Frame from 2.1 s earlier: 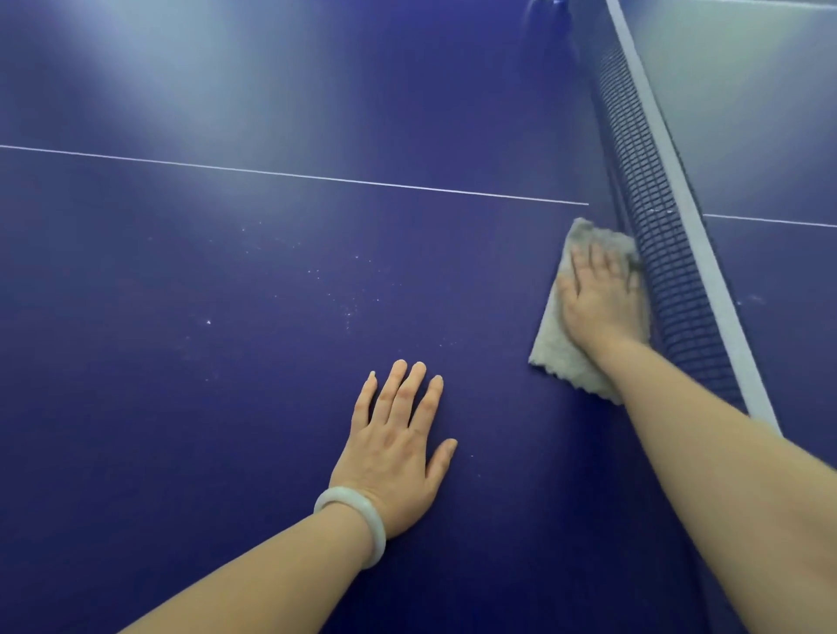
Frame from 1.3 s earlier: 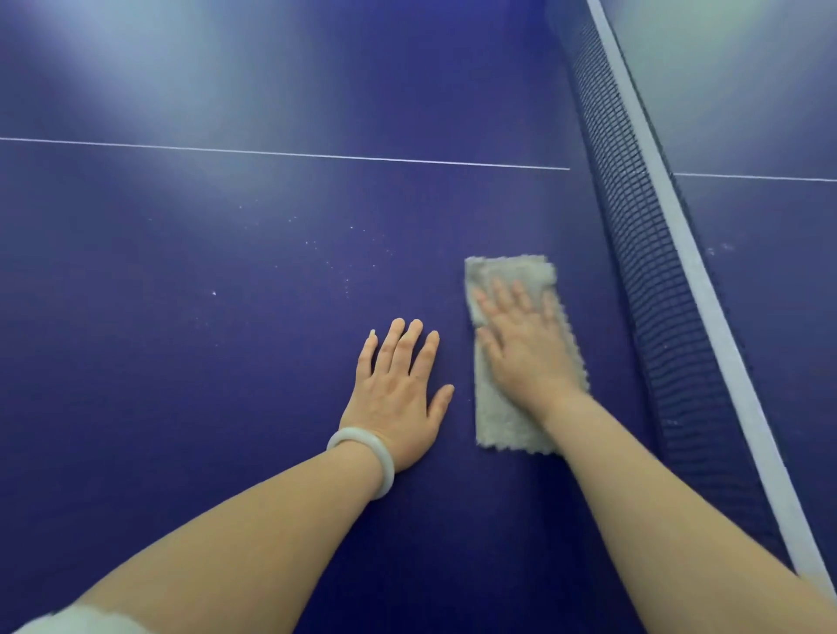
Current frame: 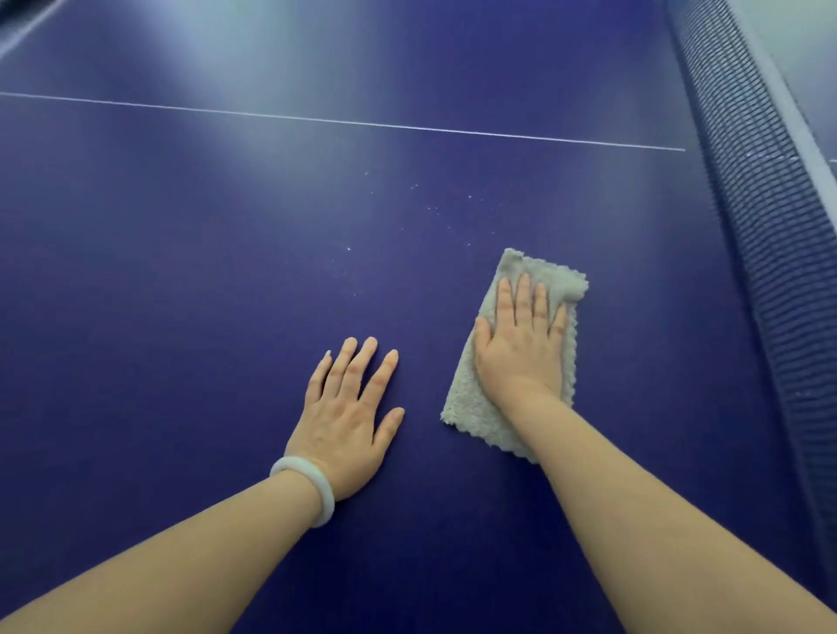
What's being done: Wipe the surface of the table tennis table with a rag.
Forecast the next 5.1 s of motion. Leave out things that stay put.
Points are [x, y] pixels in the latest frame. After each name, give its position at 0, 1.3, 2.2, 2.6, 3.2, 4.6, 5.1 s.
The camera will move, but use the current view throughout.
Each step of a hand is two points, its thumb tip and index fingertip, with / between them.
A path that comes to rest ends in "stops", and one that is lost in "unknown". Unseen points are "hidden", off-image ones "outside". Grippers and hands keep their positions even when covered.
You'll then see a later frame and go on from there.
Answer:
gray cleaning rag: [517, 356] [507, 362] [490, 238] [514, 224] [465, 182] [389, 280] [387, 360]
left hand: [396, 404]/[387, 354] [263, 300]/[233, 267] [263, 298]/[237, 268] [260, 295]/[240, 271] [263, 303]/[240, 283] [261, 299]/[232, 266] [259, 299]/[229, 268]
right hand: [490, 316]/[514, 277] [486, 317]/[522, 285] [472, 199]/[499, 180] [489, 190]/[508, 166] [433, 158]/[446, 130] [355, 254]/[367, 218] [367, 316]/[403, 282]

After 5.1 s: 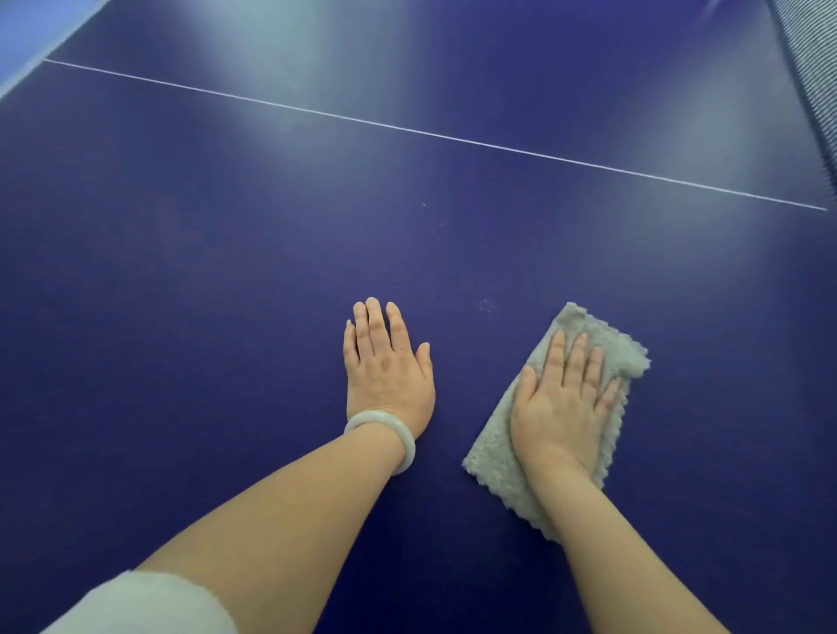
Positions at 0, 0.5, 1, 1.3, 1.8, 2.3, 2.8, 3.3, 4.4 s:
gray cleaning rag: [558, 418] [535, 386] [525, 365] [433, 343] [425, 264] [391, 209] [405, 249] [485, 339] [388, 357]
left hand: [419, 341]/[383, 302] [310, 321]/[289, 281] [278, 303]/[250, 266] [274, 299]/[252, 264] [276, 307]/[253, 284] [274, 307]/[252, 280] [275, 299]/[253, 269] [274, 303]/[250, 266] [209, 304]/[188, 265]
right hand: [537, 369]/[572, 334] [513, 340]/[545, 304] [513, 319]/[553, 295] [403, 310]/[427, 270] [387, 242]/[390, 204] [350, 192]/[341, 168] [369, 234]/[347, 214] [454, 307]/[468, 271] [364, 308]/[400, 277]

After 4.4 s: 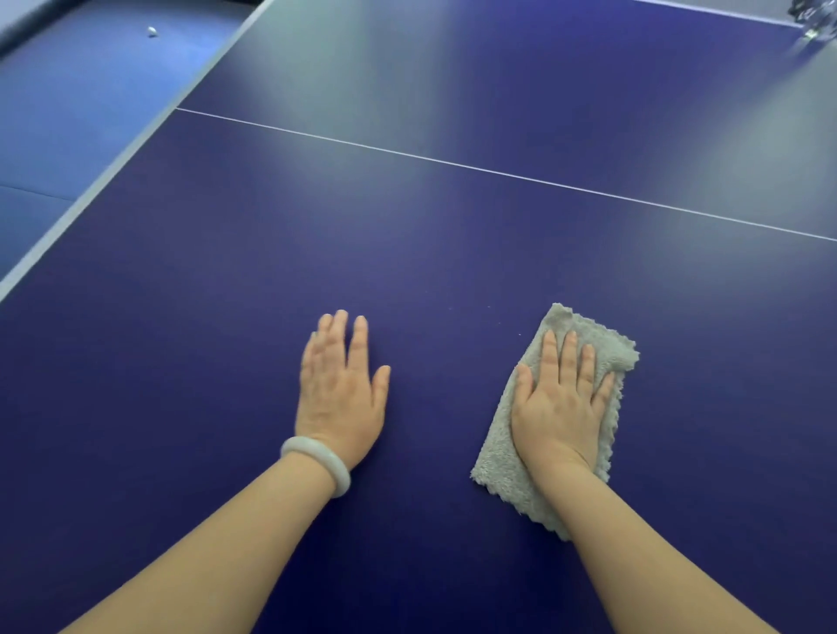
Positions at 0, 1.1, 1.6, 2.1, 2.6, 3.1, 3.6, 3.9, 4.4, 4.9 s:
gray cleaning rag: [556, 418] [527, 300] [521, 284] [435, 472] [360, 433] [229, 429] [256, 487] [133, 579] outside outside
left hand: [380, 362]/[354, 321] [319, 356]/[282, 332] [318, 355]/[280, 327] [312, 355]/[289, 311] [105, 560]/[78, 497] [16, 564]/outside outside [8, 608]/outside outside/[166, 619] outside
right hand: [531, 368]/[559, 335] [509, 258]/[534, 239] [494, 251]/[504, 226] [393, 436]/[399, 383] [321, 398]/[340, 346] [175, 408]/[172, 360] [215, 469]/[198, 423] [64, 586]/[55, 520] outside/[337, 608] outside

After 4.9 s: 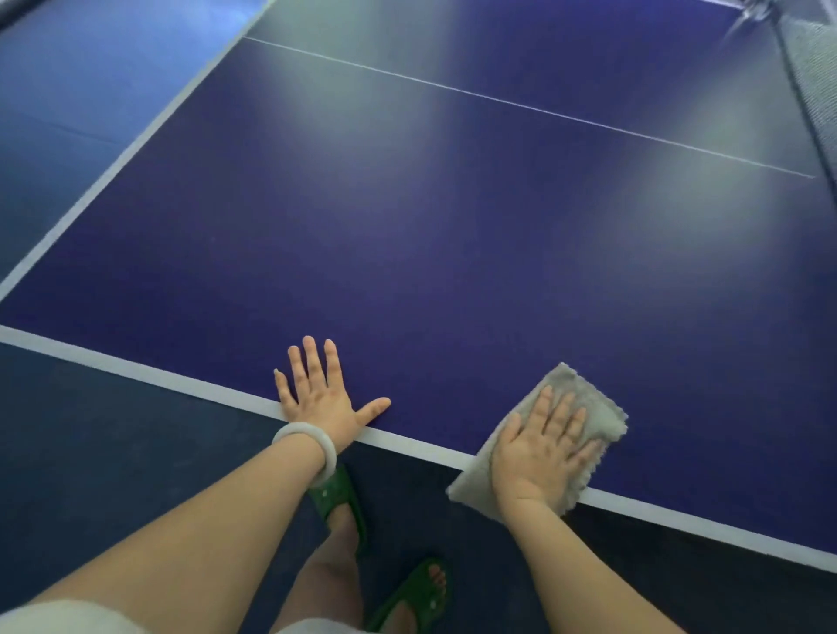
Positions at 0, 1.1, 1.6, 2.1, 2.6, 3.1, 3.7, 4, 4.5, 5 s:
gray cleaning rag: [541, 444] [523, 605] outside outside [628, 615] [532, 447] [513, 449] [562, 461] [527, 492] outside
left hand: [388, 394]/[322, 340] [388, 460]/[362, 400] outside outside [489, 487]/[471, 441] [429, 420]/[409, 365] [426, 422]/[406, 367] [426, 422]/[406, 367] [431, 445]/[416, 387] outside/[554, 598]
right hand: [524, 416]/[559, 390] [521, 532]/[528, 532] outside outside [602, 561]/[624, 571] [510, 407]/[523, 373] [485, 438]/[508, 395] [532, 444]/[562, 417] [509, 482]/[504, 468] outside

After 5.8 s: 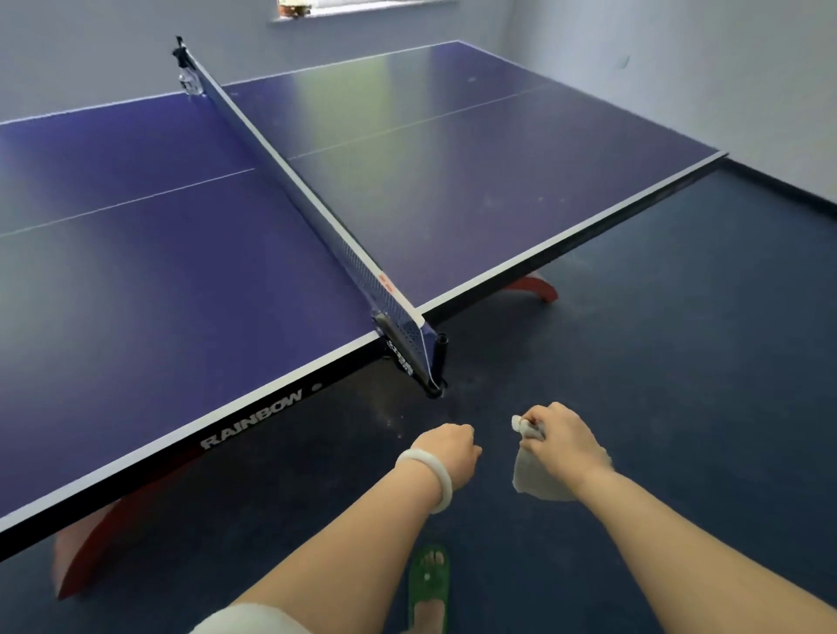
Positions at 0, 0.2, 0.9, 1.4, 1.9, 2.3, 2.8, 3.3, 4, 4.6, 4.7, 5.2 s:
gray cleaning rag: [551, 465] [589, 395] [551, 271] [491, 256] [434, 264] [426, 264] [440, 264] [451, 284] [432, 288] [428, 282] [433, 278] [422, 259]
left hand: [474, 443]/[461, 445] [517, 380]/[504, 374] [485, 299]/[466, 303] [448, 289]/[428, 291] [422, 300]/[391, 293] [421, 269]/[391, 267] [438, 251]/[405, 258] [426, 267]/[401, 288] [412, 274]/[383, 276] [407, 262]/[380, 266] [411, 261]/[387, 263] [404, 241]/[379, 241]
right hand: [525, 436]/[526, 437] [567, 372]/[567, 374] [530, 264]/[532, 263] [467, 251]/[463, 252] [410, 268]/[383, 261] [410, 247]/[389, 241] [407, 229]/[393, 229] [408, 226]/[394, 220] [408, 226]/[393, 219] [409, 221]/[394, 216] [411, 211]/[397, 208] [413, 211]/[399, 204]

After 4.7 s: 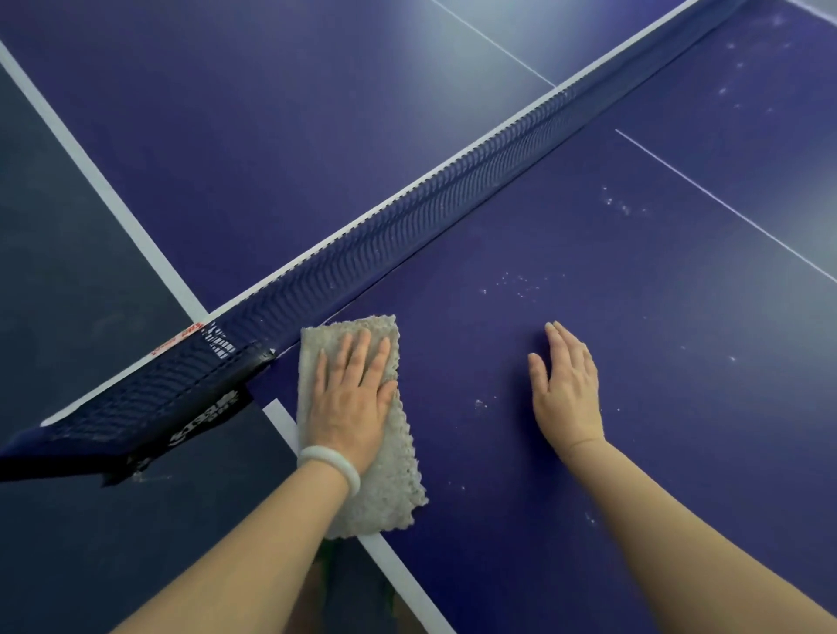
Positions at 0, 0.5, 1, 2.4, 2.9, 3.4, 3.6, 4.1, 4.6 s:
gray cleaning rag: [360, 427] [416, 400] [484, 429] [394, 334] [475, 266] [532, 286] [495, 307] [483, 275] [548, 200]
left hand: [388, 379]/[379, 338] [447, 359]/[431, 314] [525, 393]/[518, 344] [436, 312]/[437, 272] [516, 244]/[524, 215] [575, 264]/[585, 231] [541, 291]/[552, 261] [519, 246]/[520, 213] [587, 174]/[593, 146]
right hand: [535, 358]/[548, 330] [540, 363]/[558, 332] [541, 363]/[559, 331] [579, 307]/[616, 298] [581, 308]/[614, 297] [586, 300]/[616, 296] [588, 302]/[615, 299] [601, 270]/[635, 262] [619, 253]/[644, 258]

